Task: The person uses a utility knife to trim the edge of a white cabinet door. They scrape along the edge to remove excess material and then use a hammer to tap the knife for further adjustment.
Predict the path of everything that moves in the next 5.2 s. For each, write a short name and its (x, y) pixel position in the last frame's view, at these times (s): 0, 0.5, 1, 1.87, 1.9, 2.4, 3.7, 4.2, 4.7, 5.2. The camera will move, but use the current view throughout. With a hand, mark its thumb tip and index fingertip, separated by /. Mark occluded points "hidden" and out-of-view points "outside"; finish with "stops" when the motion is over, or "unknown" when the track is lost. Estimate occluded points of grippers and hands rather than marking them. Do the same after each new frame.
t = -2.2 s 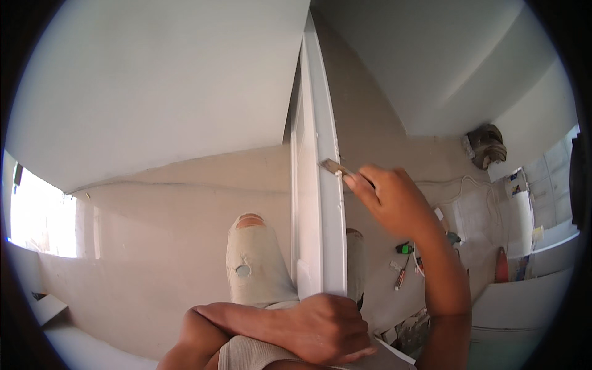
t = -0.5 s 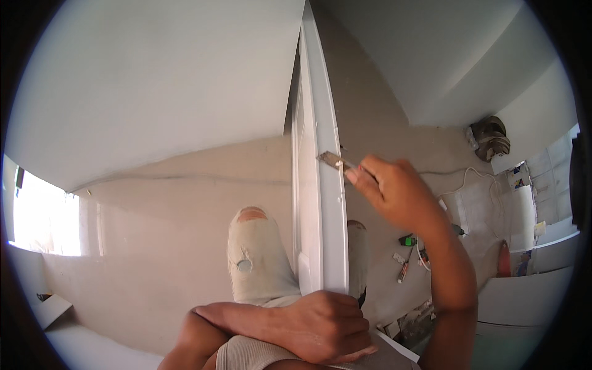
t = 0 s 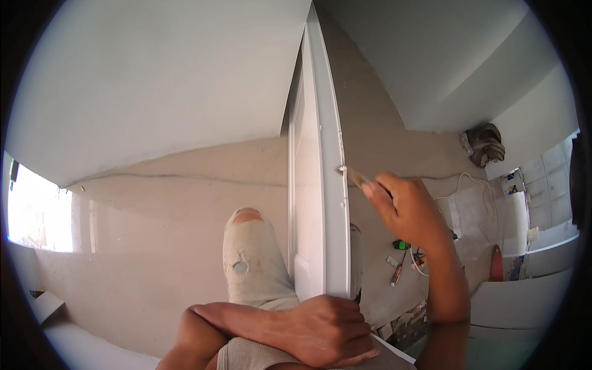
red utility knife: (372, 187) (366, 190) (365, 185) (362, 180) (365, 183) (361, 172) (368, 182) (365, 172) (360, 193) (356, 195)
left hand: (372, 352)/(351, 345) (370, 352)/(346, 346) (370, 349)/(345, 343) (348, 335)/(350, 330) (348, 335)/(350, 330) (346, 335)/(350, 332) (347, 327)/(349, 329) (344, 325)/(344, 323) (326, 277)/(305, 237) (340, 192)/(308, 163)
right hand: (363, 188)/(380, 195) (358, 188)/(373, 196) (358, 186)/(374, 193) (358, 185)/(377, 196) (359, 185)/(378, 196) (359, 179)/(379, 192) (360, 180)/(380, 191) (362, 172)/(379, 169) (359, 201)/(373, 194) (359, 202)/(371, 197)

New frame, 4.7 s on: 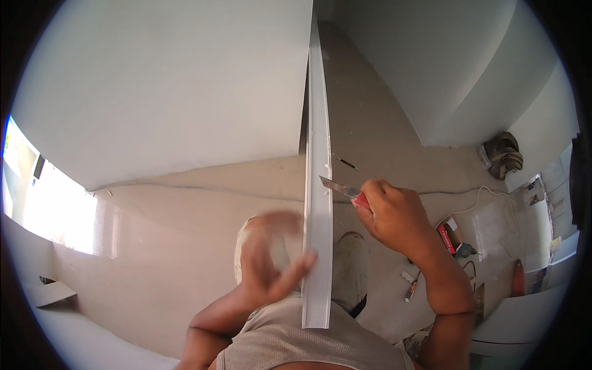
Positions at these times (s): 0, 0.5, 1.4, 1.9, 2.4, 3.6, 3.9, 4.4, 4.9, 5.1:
red utility knife: (357, 197) (355, 199) (362, 135) (321, 133) (293, 102) (286, 173) (285, 167) stops
claw hammer with orange and black handle: hidden hidden hidden (329, 367) hidden (423, 219) (413, 172) (390, 145) (387, 152) (388, 155)
left hand: (317, 266)/(301, 230) (335, 193)/(314, 172) (322, 187)/(324, 122) (328, 168)/(319, 128) (303, 129)/(297, 83) (264, 183)/(277, 164) (264, 177)/(274, 158) (268, 175)/(279, 152) stops
right hand: (357, 204)/(369, 198) (357, 206)/(369, 201) (377, 151)/(361, 167) (379, 328)/(377, 335) (319, 359)/(314, 364) (418, 212)/(420, 206) (396, 162)/(409, 176) (371, 144)/(387, 156) (368, 149)/(380, 161) (368, 151)/(381, 163)

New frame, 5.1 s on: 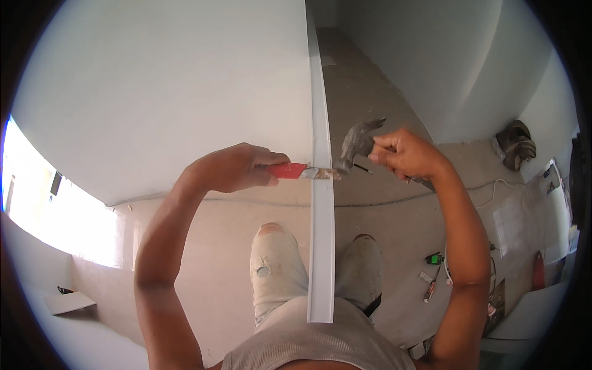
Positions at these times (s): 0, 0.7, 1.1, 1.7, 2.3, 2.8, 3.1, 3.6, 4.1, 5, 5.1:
red utility knife: (292, 171) (289, 168) (291, 168) (291, 169) (290, 169) (282, 169) (278, 167) (287, 99) (384, 142) (445, 213) (436, 215)
claw hammer with orange and black handle: (388, 154) (399, 152) (391, 148) (390, 153) (391, 151) (387, 161) (384, 159) (394, 218) (395, 219) (514, 177) (523, 153)
left hand: (274, 181)/(284, 160) (267, 178)/(279, 160) (269, 179)/(281, 159) (270, 180)/(283, 160) (270, 179)/(281, 161) (265, 181)/(274, 159) (259, 178)/(270, 158) (286, 109)/(293, 103) (387, 166)/(392, 151) (422, 292)/(400, 282) (448, 255)/(432, 265)
right hand: (372, 151)/(386, 163) (381, 147)/(403, 157) (372, 147)/(389, 158) (374, 152)/(382, 163) (374, 152)/(388, 163) (370, 155)/(383, 165) (367, 154)/(379, 166) (384, 186)/(386, 194) (392, 187)/(385, 176) (478, 225)/(471, 226) (475, 225)/(468, 225)

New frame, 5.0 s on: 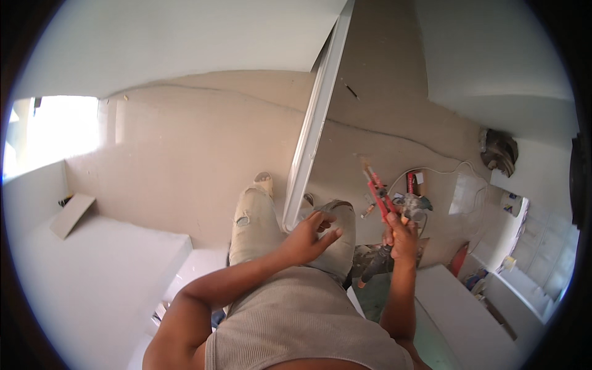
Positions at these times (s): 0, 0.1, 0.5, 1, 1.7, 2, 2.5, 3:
red utility knife: (378, 191) (371, 192) (345, 179) (340, 154) (338, 155) (339, 156) (337, 151) (335, 159)
claw hammer with orange and black handle: (400, 227) (405, 225) (403, 199) (432, 141) (379, 146) (381, 144) (377, 150) (380, 144)
left hand: (338, 234)/(332, 220) (357, 225)/(352, 220) (355, 186)/(351, 179) (352, 155)/(351, 160) (353, 152)/(354, 157) (354, 154)/(354, 159) (353, 149)/(353, 157) (352, 154)/(354, 161)
right hand: (391, 214)/(390, 209) (387, 214)/(387, 209) (384, 193)/(386, 188) (419, 136)/(412, 129) (368, 137)/(359, 140) (368, 136)/(359, 138) (361, 137)/(357, 141) (362, 131)/(356, 136)

